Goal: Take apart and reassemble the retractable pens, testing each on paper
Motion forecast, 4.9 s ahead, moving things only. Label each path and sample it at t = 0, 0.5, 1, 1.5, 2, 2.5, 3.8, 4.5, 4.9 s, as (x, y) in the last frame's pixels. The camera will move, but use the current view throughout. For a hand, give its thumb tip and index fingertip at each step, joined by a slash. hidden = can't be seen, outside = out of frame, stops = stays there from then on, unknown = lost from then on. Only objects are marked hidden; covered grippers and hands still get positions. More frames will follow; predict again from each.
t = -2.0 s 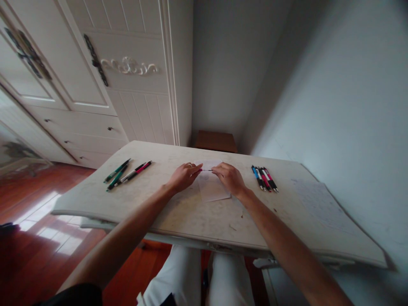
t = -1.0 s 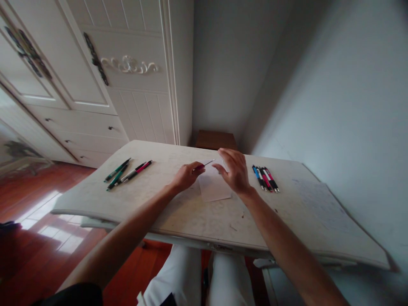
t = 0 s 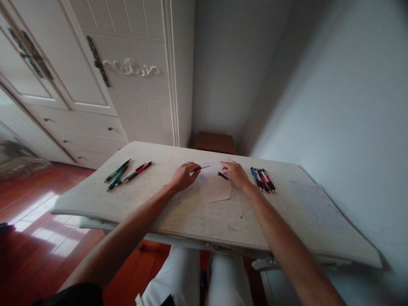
right hand: (224, 171)/(218, 163) (225, 172)/(220, 170) (218, 169)/(213, 161) (217, 170)/(213, 162) (217, 170)/(212, 163) (218, 169)/(213, 162) (213, 173)/(208, 165) (220, 173)/(216, 170) (220, 176)/(219, 171)

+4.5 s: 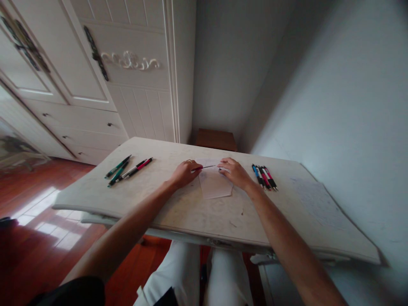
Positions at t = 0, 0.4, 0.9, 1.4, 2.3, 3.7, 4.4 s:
black pen grip section: (222, 172) (221, 171) (223, 162) (220, 165) (215, 168) (208, 170) (210, 169)
left hand: (200, 170)/(203, 169) (200, 170)/(203, 169) (198, 169)/(201, 168) (198, 169)/(201, 169) (199, 170)/(202, 169) (204, 171)/(206, 168) (205, 172)/(203, 157)
right hand: (220, 169)/(217, 167) (221, 172)/(219, 168) (224, 165)/(224, 164) (221, 166)/(218, 166) (217, 170)/(215, 169) (210, 169)/(209, 172) (212, 167)/(211, 171)

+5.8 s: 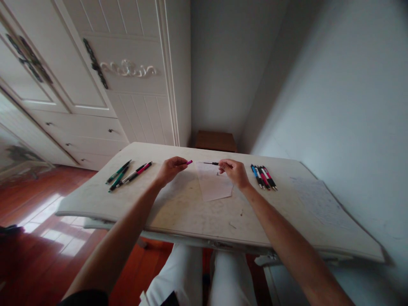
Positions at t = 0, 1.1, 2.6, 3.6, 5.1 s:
pink retractable pen barrel: (185, 163) (196, 172) (201, 171) (199, 172) (202, 168)
black pen grip section: (215, 163) (208, 172) (209, 172) (209, 173) (213, 168)
left hand: (189, 166)/(187, 164) (197, 174)/(197, 172) (199, 172)/(201, 171) (204, 178)/(198, 166) (198, 169)/(197, 162)
right hand: (219, 163)/(218, 166) (211, 170)/(210, 175) (210, 169)/(212, 177) (209, 170)/(212, 177) (214, 166)/(215, 173)

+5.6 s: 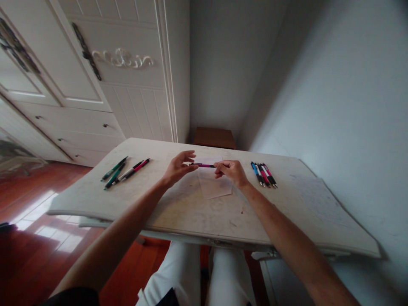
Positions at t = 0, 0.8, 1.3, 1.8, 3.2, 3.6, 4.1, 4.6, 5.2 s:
left hand: (198, 165)/(196, 156) (198, 163)/(197, 168) (198, 164)/(196, 167) (197, 165)/(197, 167) (197, 163)/(195, 161) stops

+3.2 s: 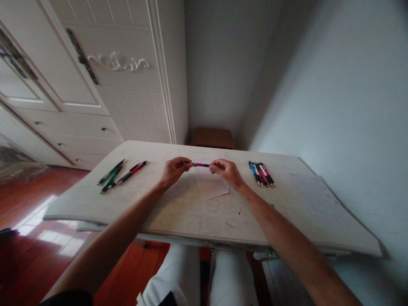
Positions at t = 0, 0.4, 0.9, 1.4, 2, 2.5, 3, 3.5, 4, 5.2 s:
right hand: (209, 167)/(210, 167) (216, 167)/(213, 162) (217, 167)/(215, 167) (217, 165)/(216, 164) (214, 167)/(214, 167) (215, 164)/(216, 167) (215, 162)/(216, 168) (216, 160)/(216, 167) (218, 158)/(218, 165) (218, 159)/(220, 171)

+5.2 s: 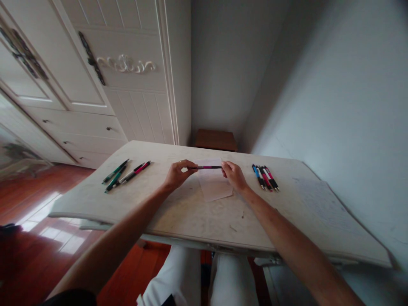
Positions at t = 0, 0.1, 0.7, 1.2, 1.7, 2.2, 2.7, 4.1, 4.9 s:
pink retractable pen barrel: (204, 167) (204, 167) (204, 166) (201, 165) (180, 167) (174, 171) (174, 171) (178, 167) (189, 166)
black pen grip section: (216, 167) (216, 167) (216, 167) (212, 170) (180, 179) (178, 182) (178, 181) (183, 176) (193, 174)
small metal pen tip cone: hidden hidden hidden hidden (180, 185) (179, 188) (181, 187) (187, 182) (196, 179)
small white paper sheet: (215, 182) (215, 182) (215, 182) (215, 182) (215, 182) (215, 182) (215, 182) (208, 183) (206, 183)
left hand: (198, 169)/(196, 168) (198, 169)/(196, 167) (197, 167)/(197, 165) (195, 163)/(195, 160) (180, 152)/(184, 155) (172, 155)/(169, 161) (169, 155)/(167, 162) (173, 154)/(171, 160) (183, 150)/(181, 157)
right hand: (222, 161)/(224, 173) (222, 161)/(224, 173) (221, 161)/(224, 172) (217, 165)/(220, 176) (227, 158)/(224, 167) (224, 160)/(222, 169) (223, 161)/(221, 170) (218, 168)/(218, 170) (214, 172)/(213, 176)

